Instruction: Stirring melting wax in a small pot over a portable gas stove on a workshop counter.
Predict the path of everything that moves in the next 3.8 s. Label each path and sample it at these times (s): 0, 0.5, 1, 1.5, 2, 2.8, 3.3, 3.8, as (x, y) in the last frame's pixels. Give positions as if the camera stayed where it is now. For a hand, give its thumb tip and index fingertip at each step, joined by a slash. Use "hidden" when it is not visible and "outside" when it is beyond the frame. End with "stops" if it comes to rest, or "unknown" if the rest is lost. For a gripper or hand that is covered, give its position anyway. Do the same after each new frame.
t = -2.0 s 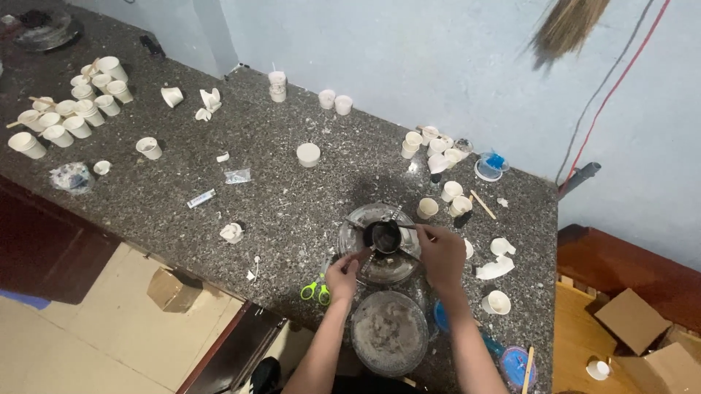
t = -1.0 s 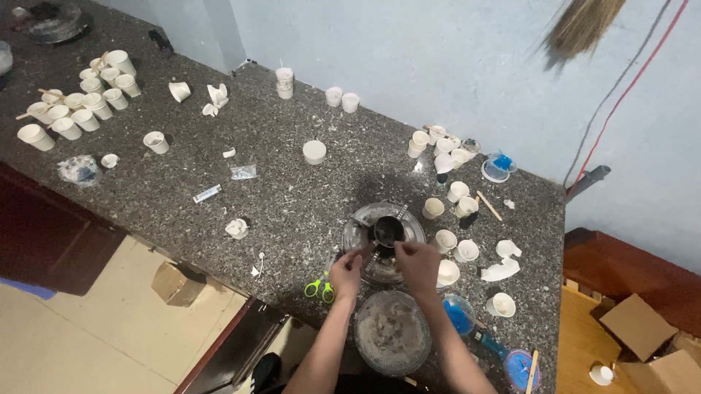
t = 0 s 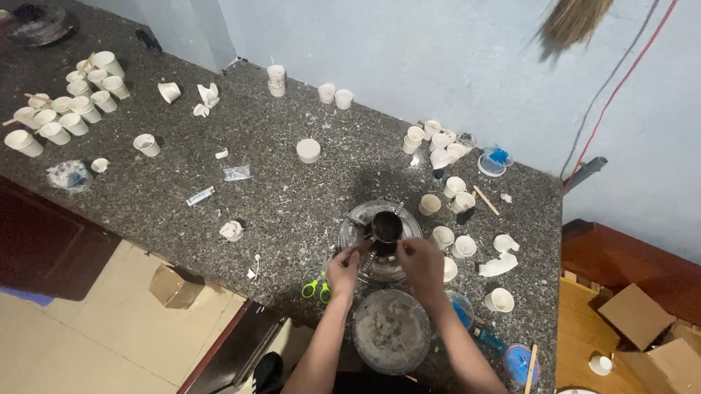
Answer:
long metal spoon: (391, 242) (399, 234) (404, 228) (403, 227) (404, 243) (407, 247) (404, 248) (408, 257)
left hand: (356, 252)/(353, 247) (357, 253)/(352, 249) (349, 243)/(350, 238) (341, 232)/(344, 228) (359, 252)/(359, 250) (362, 254)/(356, 249) stops
right hand: (396, 245)/(397, 249) (402, 241)/(403, 244) (407, 228)/(408, 229) (410, 226)/(411, 226) (408, 240)/(408, 242) (415, 253)/(413, 257) (408, 254)/(408, 256) (412, 270)/(412, 263)

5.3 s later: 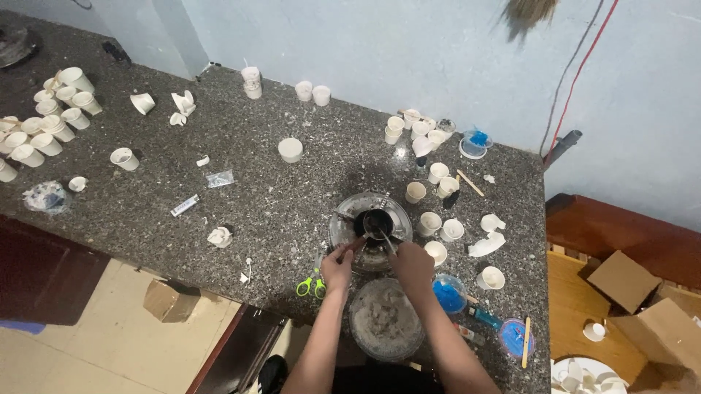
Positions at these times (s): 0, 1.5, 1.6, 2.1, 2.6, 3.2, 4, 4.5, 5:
right hand: (393, 255)/(399, 267) (387, 247)/(389, 250) (386, 241)/(391, 242) (381, 247)/(384, 251) (394, 245)/(397, 248) (392, 245)/(396, 247) (378, 246)/(383, 250) (386, 250)/(390, 250) (388, 247)/(393, 246)

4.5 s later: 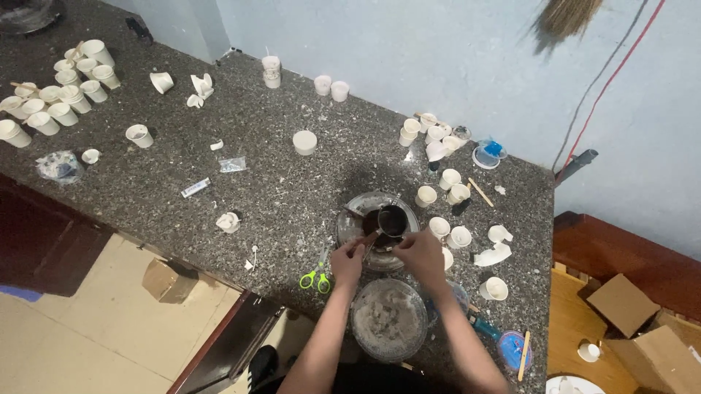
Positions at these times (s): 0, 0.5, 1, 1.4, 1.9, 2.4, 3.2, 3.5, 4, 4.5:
small black pot with wooden handle: (392, 221) (392, 220) (393, 220) (394, 221) (395, 221) (389, 224) (392, 239) (399, 242) (388, 235) (386, 226)
long metal spoon: (391, 241) (398, 237) (395, 235) (400, 231) (401, 233) (401, 233) (404, 259) (415, 251) (406, 250) (406, 244)
left hand: (363, 245)/(355, 241) (361, 247)/(354, 244) (360, 246)/(354, 243) (363, 244)/(357, 240) (363, 246)/(355, 242) (357, 249)/(357, 244) (350, 263)/(353, 250) (359, 267)/(361, 252) (349, 254)/(350, 243) (350, 242)/(352, 235)
right hand: (395, 250)/(398, 250) (398, 247)/(403, 246) (396, 245)/(402, 244) (403, 239)/(408, 242) (400, 242)/(403, 242) (403, 237)/(406, 240) (407, 263)/(413, 260) (418, 250)/(425, 256) (411, 253)/(414, 256) (416, 249)/(414, 249)

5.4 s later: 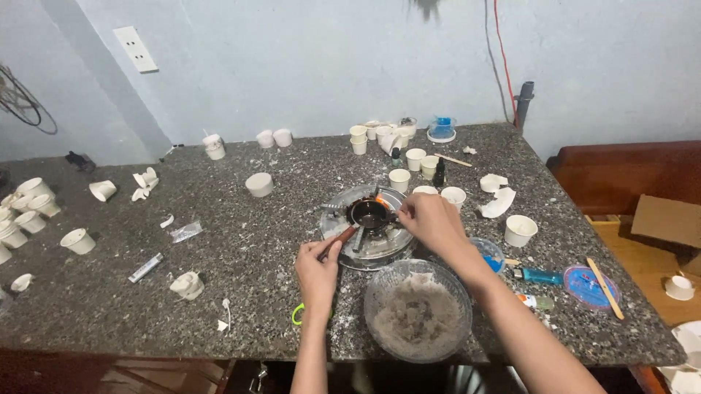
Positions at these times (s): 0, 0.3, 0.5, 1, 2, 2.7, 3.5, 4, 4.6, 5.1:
long metal spoon: (393, 217) (392, 215) (387, 217) (392, 216) hidden hidden hidden (391, 232) (399, 224) (406, 224)
right hand: (403, 216)/(405, 221) (400, 214)/(401, 220) (397, 219)/(395, 224) (400, 215)/(400, 221) (586, 323)/(582, 309) (497, 332)/(494, 312) (483, 312)/(492, 291) (399, 237)/(416, 252) (410, 231)/(410, 239) (420, 228)/(420, 242)

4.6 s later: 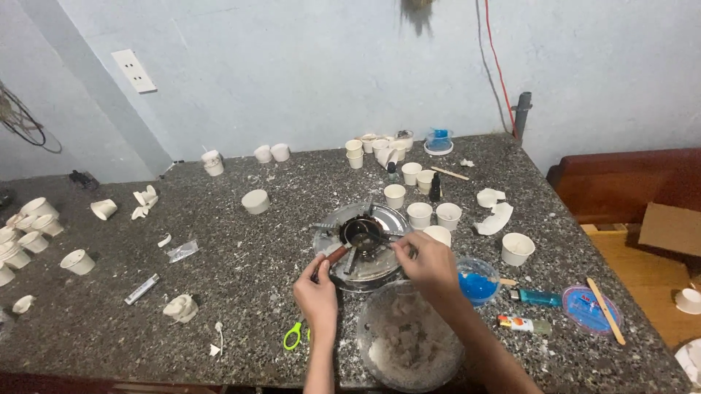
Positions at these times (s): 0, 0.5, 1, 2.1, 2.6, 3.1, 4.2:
long metal spoon: (386, 242) (392, 242) (386, 246) (460, 314) (453, 335) (448, 342) (415, 364)
right hand: (396, 248)/(396, 257) (406, 246)/(406, 261) (396, 253)/(398, 261) (481, 319)/(489, 341) (472, 343)/(494, 357) (469, 351)/(489, 368) (430, 373)/(445, 392)

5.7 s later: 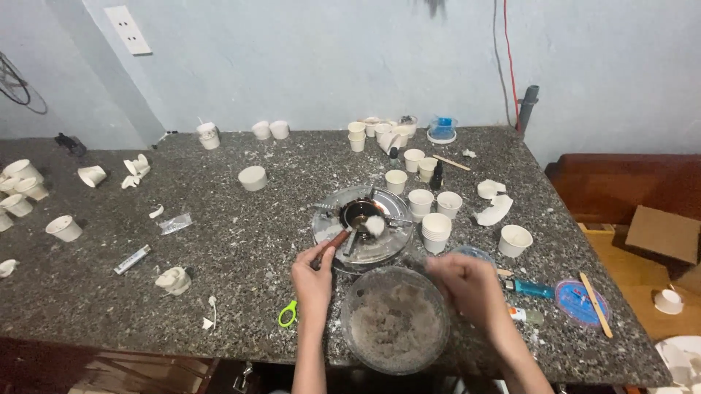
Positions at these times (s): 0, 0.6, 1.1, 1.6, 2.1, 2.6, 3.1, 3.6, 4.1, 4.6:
long metal spoon: (402, 250) (389, 223) (413, 259) (411, 327) (402, 350) (399, 331) (412, 257) (379, 233) (411, 262) (445, 313)
right hand: (432, 261)/(442, 294) (400, 238)/(405, 240) (447, 267)/(437, 277) (437, 334)/(440, 347) (430, 352)/(445, 369) (427, 334)/(422, 354) (447, 270)/(440, 281) (394, 251)/(395, 249) (441, 271)/(437, 273) (471, 319)/(473, 320)

